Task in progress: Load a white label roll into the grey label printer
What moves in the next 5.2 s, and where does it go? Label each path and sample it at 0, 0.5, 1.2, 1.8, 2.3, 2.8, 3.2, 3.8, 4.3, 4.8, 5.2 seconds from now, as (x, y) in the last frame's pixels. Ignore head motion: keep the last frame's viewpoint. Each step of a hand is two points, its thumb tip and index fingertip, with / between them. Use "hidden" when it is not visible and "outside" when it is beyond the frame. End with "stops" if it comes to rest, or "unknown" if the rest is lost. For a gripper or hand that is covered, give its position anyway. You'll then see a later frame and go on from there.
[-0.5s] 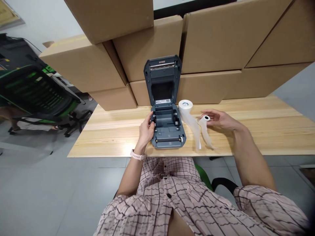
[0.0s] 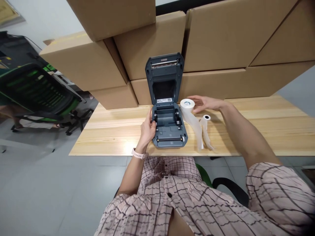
grey label printer: hidden (167, 106) (166, 106) (166, 106) (166, 106) (165, 106) (165, 107) (165, 108) (168, 122) stops
large white label roll: (187, 108) (190, 99) (166, 119) stops
right hand: (193, 113)/(185, 100) (188, 103)/(181, 99) (163, 126)/(161, 117) (167, 148)/(161, 139) (167, 148)/(162, 138) (166, 148)/(162, 138) (165, 151)/(161, 138) (190, 47)/(177, 50) (178, 130)/(171, 121) (177, 129)/(188, 113) (178, 124)/(186, 110)

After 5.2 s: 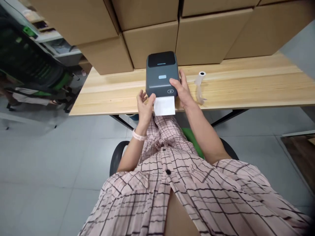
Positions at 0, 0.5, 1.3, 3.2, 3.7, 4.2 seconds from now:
grey label printer: (162, 75) (161, 76) (161, 77) (158, 54) (159, 60) hidden
left hand: (153, 94)/(143, 90) (166, 105)/(163, 114) (140, 78)/(140, 79) (136, 67)/(141, 58) (153, 76)/(149, 66) unknown
right hand: (171, 79)/(181, 68) (170, 80)/(181, 61) (159, 87)/(160, 84) (183, 52)/(175, 32) outside (157, 65)/(152, 60)

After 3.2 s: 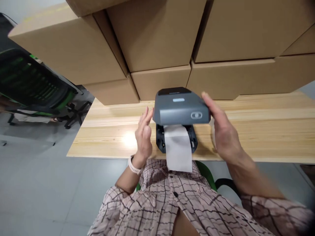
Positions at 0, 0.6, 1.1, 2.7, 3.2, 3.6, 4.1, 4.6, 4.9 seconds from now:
grey label printer: (177, 118) (172, 106) hidden (173, 105) stops
large white label roll: hidden (173, 117) (173, 117) (197, 105) stops
small white paper roll: (217, 120) (217, 120) (217, 120) (217, 120) (214, 121) (213, 128) (171, 126) stops
left hand: (149, 126)/(154, 111) (164, 119)/(158, 104) unknown
right hand: (215, 129)/(200, 98) (188, 41)/(192, 19) (170, 111)/(164, 103) (200, 111)/(198, 90) (208, 127)/(205, 122) (215, 140)/(193, 128) (167, 133)/(162, 120) (175, 144)/(169, 138) (174, 148)/(167, 140)

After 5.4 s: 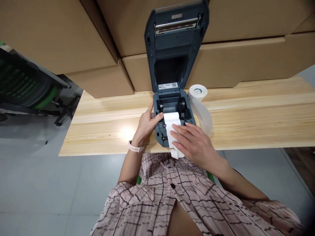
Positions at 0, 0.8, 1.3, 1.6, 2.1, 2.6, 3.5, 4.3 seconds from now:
grey label printer: (172, 94) (173, 94) (173, 95) (179, 115) (176, 116) (175, 114) (179, 115) (172, 95)
right hand: (174, 142)/(165, 134) (181, 137)/(174, 130) (252, 6)/(187, 27) (199, 122)/(191, 102) (190, 130)/(196, 106) (191, 128)/(193, 108) (202, 133)/(198, 112) (188, 85)/(186, 70)

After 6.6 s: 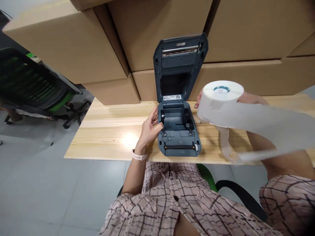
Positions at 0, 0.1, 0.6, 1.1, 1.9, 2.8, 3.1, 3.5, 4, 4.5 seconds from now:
grey label printer: (176, 106) (175, 106) (175, 105) (174, 106) (175, 106) (178, 108) (178, 116) (178, 124) (177, 120) (177, 124)
large white label roll: (220, 102) (195, 112) (175, 122) (175, 119) stops
left hand: (164, 123)/(158, 105) (163, 123)/(157, 105) (163, 124)/(155, 105) (163, 124)/(158, 105) (162, 123)/(161, 109) (177, 165)/(186, 157) (176, 171)/(186, 165) (155, 153)/(151, 139) (173, 133)/(170, 124) (175, 138)/(171, 129)
right hand: (219, 99)/(199, 98) (201, 130)/(184, 113) (173, 130)/(172, 121) (178, 147)/(167, 136) (173, 158)/(168, 144) (231, 30)/(215, 28) unknown

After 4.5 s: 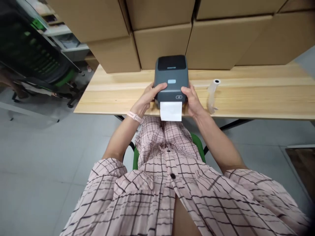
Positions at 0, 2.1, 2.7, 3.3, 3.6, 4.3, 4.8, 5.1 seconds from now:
grey label printer: (171, 79) (174, 79) (171, 62) (173, 70) (174, 69) (173, 71) stops
large white label roll: (170, 75) (170, 75) (170, 75) (169, 76) (169, 79) (202, 64) (197, 66) (197, 66)
left hand: (166, 81)/(165, 82) (153, 82)/(149, 62) (165, 77)/(155, 62) (158, 82)/(160, 75) (157, 83)/(161, 75) (157, 82)/(161, 73) (156, 84)/(160, 75) (157, 83)/(160, 76)
right hand: (182, 85)/(180, 77) (197, 70)/(192, 58) outside (166, 80)/(164, 71) (165, 85)/(160, 69) (199, 66)/(197, 51) (217, 76)/(215, 70) (210, 87)/(206, 86)

